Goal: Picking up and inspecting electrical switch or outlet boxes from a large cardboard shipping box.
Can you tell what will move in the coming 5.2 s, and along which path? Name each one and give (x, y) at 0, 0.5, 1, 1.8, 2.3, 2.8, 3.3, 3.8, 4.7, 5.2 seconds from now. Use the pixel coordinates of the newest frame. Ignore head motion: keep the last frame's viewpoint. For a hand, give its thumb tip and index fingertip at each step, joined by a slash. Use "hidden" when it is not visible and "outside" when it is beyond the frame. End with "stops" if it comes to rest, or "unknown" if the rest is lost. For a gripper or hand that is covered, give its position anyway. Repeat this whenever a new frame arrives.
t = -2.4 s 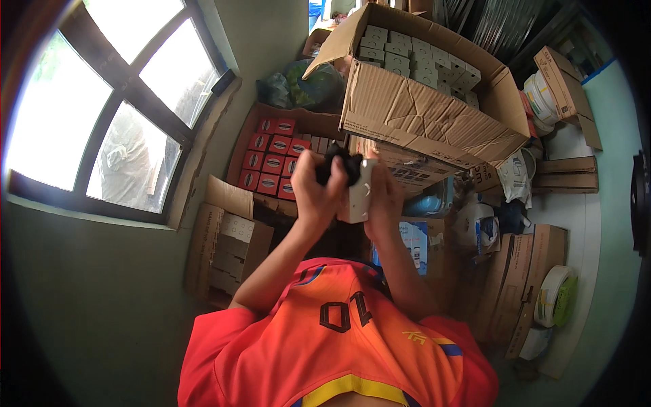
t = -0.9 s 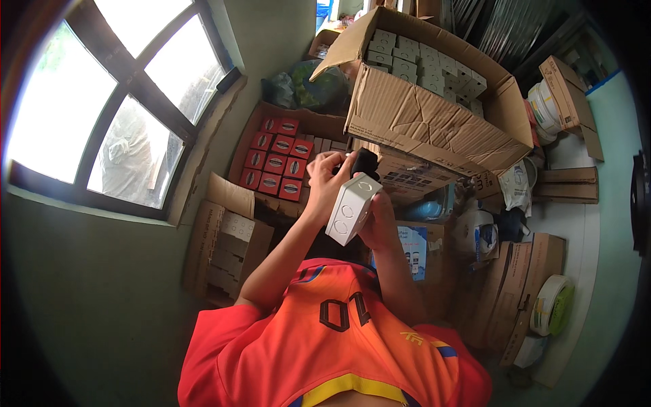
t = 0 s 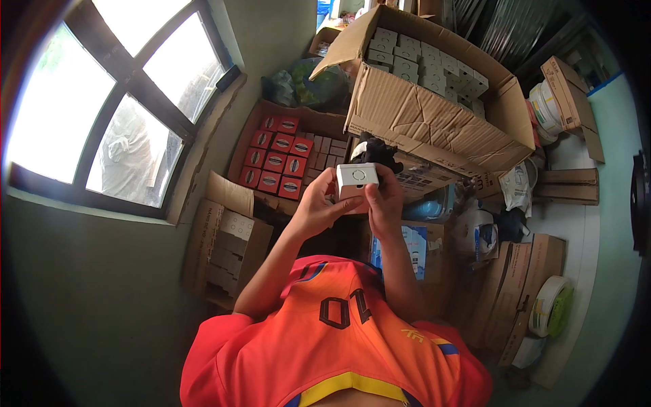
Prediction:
black cleaning cloth: (377, 154) (367, 183) (371, 165) (368, 168) (381, 158) (406, 186) (372, 161) (336, 184) (344, 193) (371, 172)
white plastic outlet box: (357, 183) (339, 187) (341, 182) (341, 183) (344, 184) (338, 186) (337, 201) (317, 183) (328, 179) (346, 198)
left hand: (359, 200)/(349, 175) (345, 197)/(333, 187) (336, 195)/(330, 184) (338, 196)/(332, 188) (344, 197)/(336, 187) (345, 196)/(339, 173) (310, 168)/(334, 176) (299, 163)/(323, 172) (306, 156)/(330, 173) (315, 160)/(335, 178)
right hand: (367, 183)/(368, 167) (367, 188)/(386, 171) (356, 179)/(364, 166) (353, 186)/(358, 173) (373, 175)/(380, 166) (403, 184)/(408, 181) (369, 183)/(378, 172) (332, 211)/(334, 200) (344, 209)/(354, 204) (353, 201)/(364, 197)

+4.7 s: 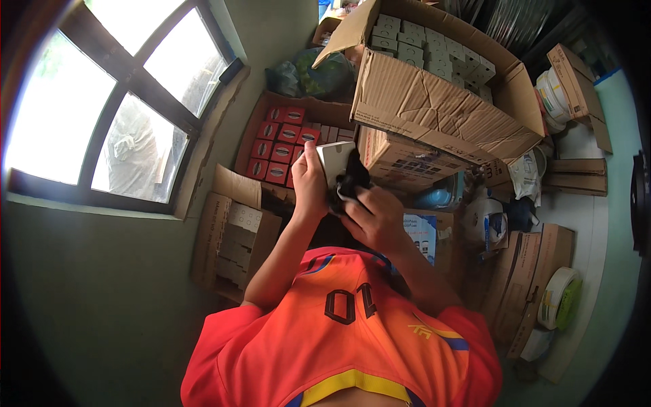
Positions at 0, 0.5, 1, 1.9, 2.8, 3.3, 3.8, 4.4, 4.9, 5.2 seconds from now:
black cleaning cloth: (351, 181) (378, 160) (349, 183) (330, 167) (351, 184) (370, 181) (378, 177) (360, 201) (359, 200) (368, 191)
white plastic outlet box: (335, 168) (354, 187) (336, 161) (344, 211) (380, 182) (388, 184) (394, 186) (361, 195) (363, 194) (377, 188)
left hand: (312, 144)/(336, 161) (320, 149)/(342, 167) (307, 141)/(335, 157) (333, 165)/(340, 168) (358, 199)/(346, 166) (372, 200)/(371, 158) (376, 192)/(378, 169) (353, 215)/(367, 193) (357, 218)/(361, 196) (364, 208)/(372, 177)
right hand: (352, 198)/(362, 192) (361, 190)/(372, 186) (348, 204)/(358, 195) (354, 181)/(369, 156) (391, 178)/(370, 165) (401, 175)/(374, 162) (405, 178)/(377, 167) (386, 178)/(354, 179) (379, 181)/(353, 182) (395, 173)/(366, 178)

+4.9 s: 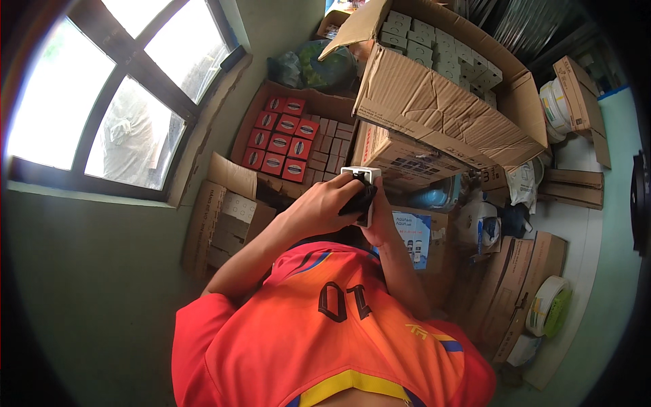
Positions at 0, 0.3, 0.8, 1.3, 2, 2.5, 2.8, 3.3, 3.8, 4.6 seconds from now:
black cleaning cloth: (358, 197) (368, 190) (364, 198) (377, 189) (376, 195) (385, 189) (393, 178) (367, 195) (311, 201) (254, 129)
white plastic outlet box: (362, 191) (376, 186) (368, 195) (374, 190) (373, 191) (386, 185) (380, 181) (378, 183) (327, 190) (421, 170)
left hand: (355, 216)/(360, 193) (363, 206)/(373, 175) (348, 224)/(371, 188) (366, 211)/(373, 188) (359, 224)/(374, 193) (373, 212)/(380, 180) (378, 201)/(387, 171) (347, 218)/(348, 202) (310, 222)/(309, 205) (242, 123)/(249, 127)
right hand: (379, 179)/(352, 178) (396, 173)/(366, 176) (389, 173)/(360, 175) (394, 178)/(361, 178) (401, 177)/(367, 177) (413, 174)/(376, 167) (415, 177)/(378, 162) (402, 176)/(370, 169) (344, 180)/(326, 179) (429, 176)/(428, 133)

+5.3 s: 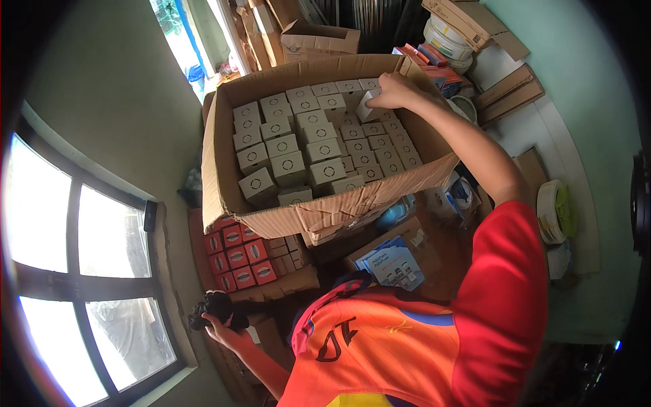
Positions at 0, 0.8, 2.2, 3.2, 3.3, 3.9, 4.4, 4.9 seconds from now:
black cleaning cloth: (217, 310) (218, 313) (240, 314) (238, 313) (239, 312) (240, 315) (243, 319) (243, 321)
left hand: (201, 313)/(207, 305) (203, 314)/(210, 309) (226, 311)/(231, 310) (232, 311)/(234, 308) (233, 312)/(234, 308) (237, 313)/(238, 310) (240, 316)/(241, 313) (241, 319)/(241, 316)
right hand: (373, 107)/(387, 93) (368, 111)/(382, 98) (373, 99)/(371, 98) (396, 112)/(392, 103) (395, 111)/(391, 102) (388, 107)/(384, 102) (392, 109)/(389, 103) (392, 111)/(386, 102)

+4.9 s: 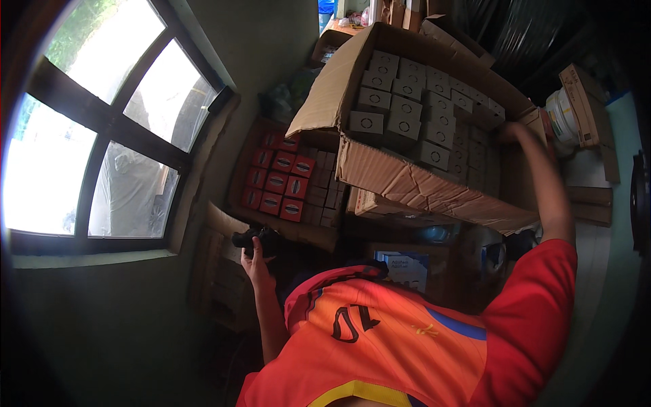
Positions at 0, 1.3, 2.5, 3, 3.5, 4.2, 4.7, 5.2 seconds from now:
black cleaning cloth: (255, 240) (260, 243) (264, 244) (266, 244) (267, 251) (269, 252) (265, 259) (267, 261)
left hand: (255, 238)/(256, 235) (262, 241)/(262, 237) (267, 240)/(265, 237) (265, 241)/(260, 237) (266, 249)/(261, 244) (269, 249)/(264, 247) (266, 257)/(265, 255) (267, 259)/(264, 256)

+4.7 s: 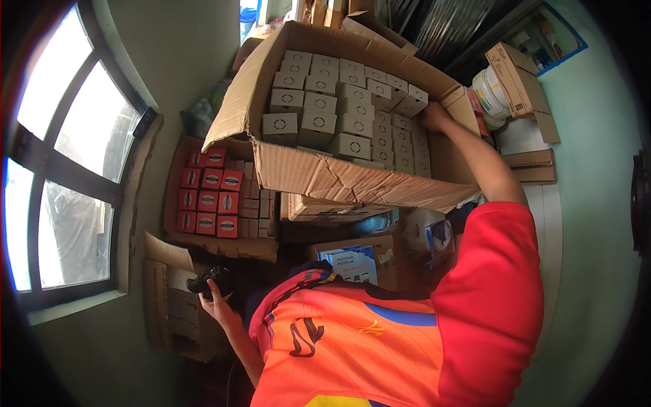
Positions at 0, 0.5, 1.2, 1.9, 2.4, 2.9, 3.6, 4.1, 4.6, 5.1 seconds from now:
black cleaning cloth: (209, 282) (210, 284) (213, 276) (217, 261) (244, 258) (278, 300) (260, 288) (267, 285) stops
white plastic outlet box: hidden hidden hidden (450, 99) (423, 201) (295, 250) (248, 238) stops
white plastic outlet box: (413, 101) (413, 101) (412, 111) (414, 126) (414, 126) (414, 126) (406, 118) (413, 113) (424, 109) (425, 107)
left hand: (209, 280)/(207, 278) (210, 281)/(207, 278) (214, 274)/(211, 270) (208, 257)/(209, 250) (229, 235)/(260, 229) (273, 242)/(310, 251) (233, 252)/(263, 241) (238, 246)/(264, 237) (243, 247)/(268, 239) (242, 250)/(262, 239)
right hand: (421, 120)/(417, 106) (427, 120)/(427, 109) (429, 114)/(425, 101) (465, 100)/(470, 89) (438, 235)/(459, 212) (317, 288)/(313, 277) (396, 131)/(418, 129) (412, 113)/(424, 112) (421, 99)/(436, 98) (421, 97)/(439, 95)

